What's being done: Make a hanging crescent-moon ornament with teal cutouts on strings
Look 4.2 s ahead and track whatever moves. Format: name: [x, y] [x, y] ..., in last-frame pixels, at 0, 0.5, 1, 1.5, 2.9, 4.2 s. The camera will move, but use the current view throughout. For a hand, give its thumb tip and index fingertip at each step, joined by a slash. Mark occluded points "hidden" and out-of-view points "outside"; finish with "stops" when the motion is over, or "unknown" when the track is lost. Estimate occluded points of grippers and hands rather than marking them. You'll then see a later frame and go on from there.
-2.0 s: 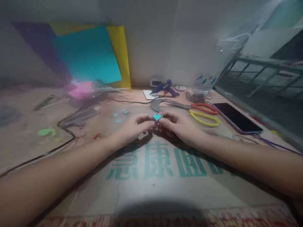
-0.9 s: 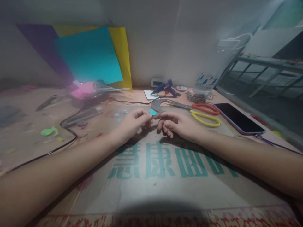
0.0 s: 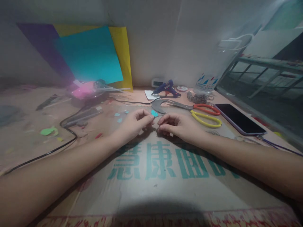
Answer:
teal heart cutout: [154, 113] [153, 112] [153, 112] [157, 117] [159, 122] [159, 118]
left hand: [155, 117]/[150, 122] [153, 116]/[150, 121] [153, 116]/[149, 121] [157, 120]/[152, 126] [157, 125]/[155, 129] [159, 123]/[160, 127]
right hand: [158, 127]/[161, 125] [159, 125]/[160, 132] [162, 137]/[155, 137] [165, 116]/[165, 115] [162, 121]/[164, 120] [161, 120]/[163, 121]

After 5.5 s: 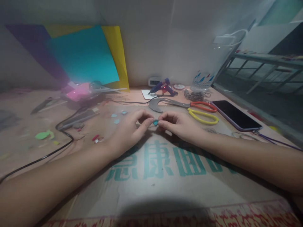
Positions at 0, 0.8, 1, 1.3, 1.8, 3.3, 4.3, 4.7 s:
left hand: [152, 119]/[152, 122] [154, 121]/[155, 126] [155, 124]/[154, 127] [154, 122]/[154, 127] [155, 124]/[153, 127] [155, 119]/[152, 125] [154, 118]/[150, 124] [155, 121]/[152, 127]
right hand: [157, 123]/[159, 124] [158, 123]/[159, 124] [158, 123]/[158, 125] [158, 121]/[158, 124] [158, 122]/[158, 124] [159, 117]/[160, 123] [159, 116]/[161, 121] [158, 121]/[160, 122]

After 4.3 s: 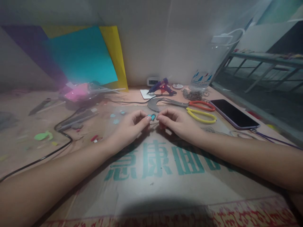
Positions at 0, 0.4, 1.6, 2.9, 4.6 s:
jute twine string: [154, 124] [154, 126] [169, 125] hidden hidden
left hand: [152, 117]/[149, 124] [154, 121]/[150, 127] [150, 116]/[147, 122] [155, 124]/[152, 129] [154, 124]/[152, 126]
right hand: [158, 116]/[159, 121] [157, 120]/[158, 122] [191, 87]/[191, 93] [157, 121]/[159, 123] [157, 123]/[158, 123]

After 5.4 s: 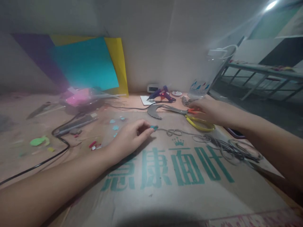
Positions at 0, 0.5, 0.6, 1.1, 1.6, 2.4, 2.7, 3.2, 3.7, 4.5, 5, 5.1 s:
red and yellow handled scissors: [187, 113] [189, 111] [189, 110] [192, 107] [185, 124] [184, 125] [184, 125] [182, 111] [177, 115] stops
left hand: [153, 130]/[150, 133] [153, 130]/[150, 132] [152, 130]/[150, 132] [151, 128]/[152, 129] [151, 130]/[154, 128] [153, 133]/[153, 136] [152, 134]/[152, 136] [154, 130]/[152, 133] [154, 128]/[151, 132] [154, 128]/[154, 124] [151, 124]/[152, 125] [152, 125]/[154, 129]

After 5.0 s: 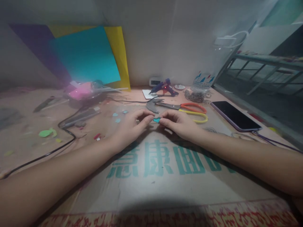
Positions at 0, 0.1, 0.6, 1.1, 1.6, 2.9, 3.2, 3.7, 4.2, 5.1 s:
jute twine string: hidden hidden hidden hidden [149, 119] hidden [159, 123] [156, 123] hidden hidden
left hand: [153, 116]/[155, 118] [155, 118]/[156, 121] [155, 122]/[153, 126] [155, 122]/[155, 125] [145, 117]/[151, 113] [155, 120]/[156, 120] [158, 125]/[158, 128] [153, 120]/[153, 119] [154, 120]/[157, 122] [154, 121]/[153, 124]

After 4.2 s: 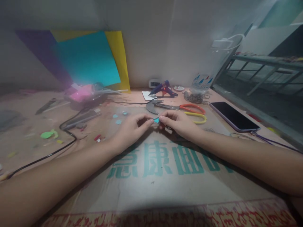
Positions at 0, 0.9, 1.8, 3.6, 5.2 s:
jute twine string: hidden hidden [171, 126] [165, 126] [165, 126]
blue hot glue gun: [163, 88] [163, 88] [163, 88] [185, 117] [184, 117]
left hand: [153, 121]/[156, 123] [153, 121]/[152, 125] [151, 120]/[150, 124] [149, 116]/[148, 121] [149, 117]/[149, 122]
right hand: [158, 117]/[160, 123] [158, 117]/[159, 124] [166, 95]/[166, 90] [178, 122]/[178, 117] [173, 124]/[175, 119]

